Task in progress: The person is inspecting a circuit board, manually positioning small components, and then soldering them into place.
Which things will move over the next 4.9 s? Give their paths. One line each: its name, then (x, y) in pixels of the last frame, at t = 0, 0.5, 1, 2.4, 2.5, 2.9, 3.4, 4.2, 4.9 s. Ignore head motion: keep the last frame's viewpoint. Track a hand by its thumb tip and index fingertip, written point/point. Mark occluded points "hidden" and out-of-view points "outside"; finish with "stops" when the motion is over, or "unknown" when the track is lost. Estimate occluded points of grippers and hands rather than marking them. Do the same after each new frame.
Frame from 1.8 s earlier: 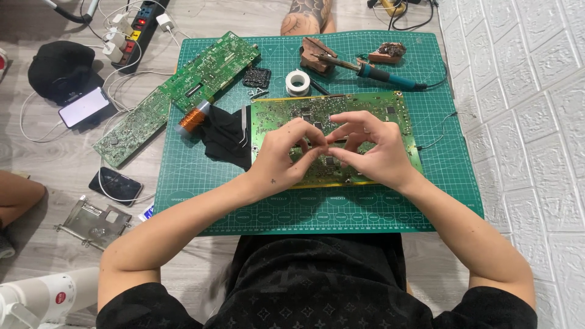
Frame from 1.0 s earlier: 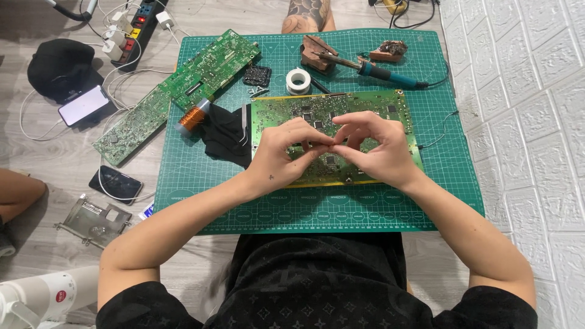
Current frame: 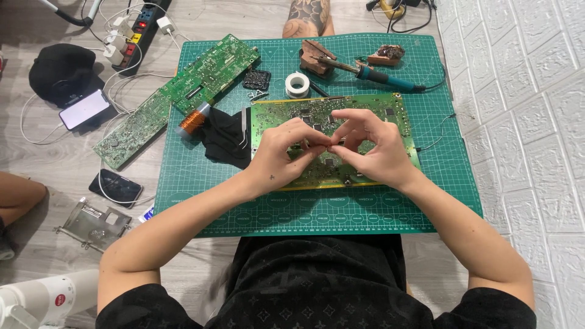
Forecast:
right hand: (335, 147)/(332, 110) (334, 150)/(337, 93) (332, 153)/(334, 98) (335, 149)/(335, 104) (336, 150)/(336, 104) (335, 151)/(334, 108) (335, 150)/(337, 101) (335, 150)/(339, 104) (335, 158)/(326, 114)

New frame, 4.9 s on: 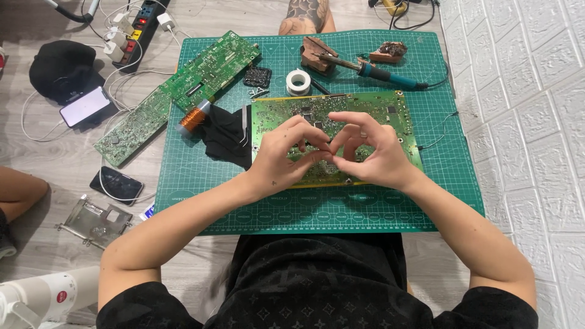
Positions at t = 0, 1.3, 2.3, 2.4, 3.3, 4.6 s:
teal-handled soldering iron: (367, 70) (367, 70) (367, 70) (367, 70) (367, 70) (385, 65)
tiny electronic component: (331, 155) hidden hidden hidden (329, 141) hidden
left hand: (328, 150)/(328, 140) (314, 134)/(328, 112) (320, 130)/(317, 126) (323, 136)/(314, 128) (326, 138)/(324, 140) (288, 97)/(296, 98)
right hand: (336, 157)/(328, 113) (353, 128)/(360, 106) (346, 133)/(345, 108) (345, 133)/(339, 114) (341, 140)/(337, 145) (397, 74)/(395, 64)

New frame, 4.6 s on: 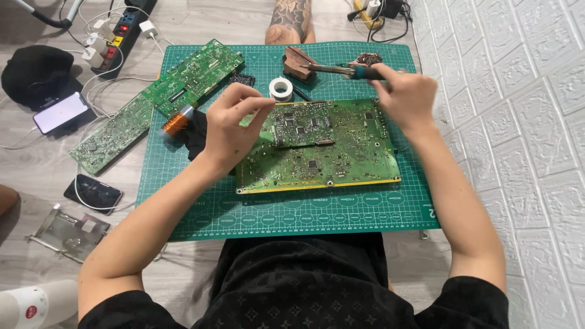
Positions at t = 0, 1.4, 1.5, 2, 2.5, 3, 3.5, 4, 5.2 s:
teal-handled soldering iron: (362, 72) (360, 91) (363, 89) (361, 93) (362, 91) (360, 94) (360, 94) (365, 89) (366, 89)
left hand: (267, 100)/(276, 102) (270, 105)/(274, 109) (269, 104)/(274, 110) (272, 105)/(274, 110) (271, 107)/(274, 110) (271, 108)/(273, 110) (272, 108)/(271, 112) stops
right hand: (373, 80)/(371, 71) (377, 89)/(373, 76) (378, 88)/(375, 74) (376, 90)/(371, 77) (377, 89)/(373, 75) (375, 91)/(372, 78) (376, 91)/(372, 78) (382, 88)/(378, 75) (381, 86)/(380, 76)

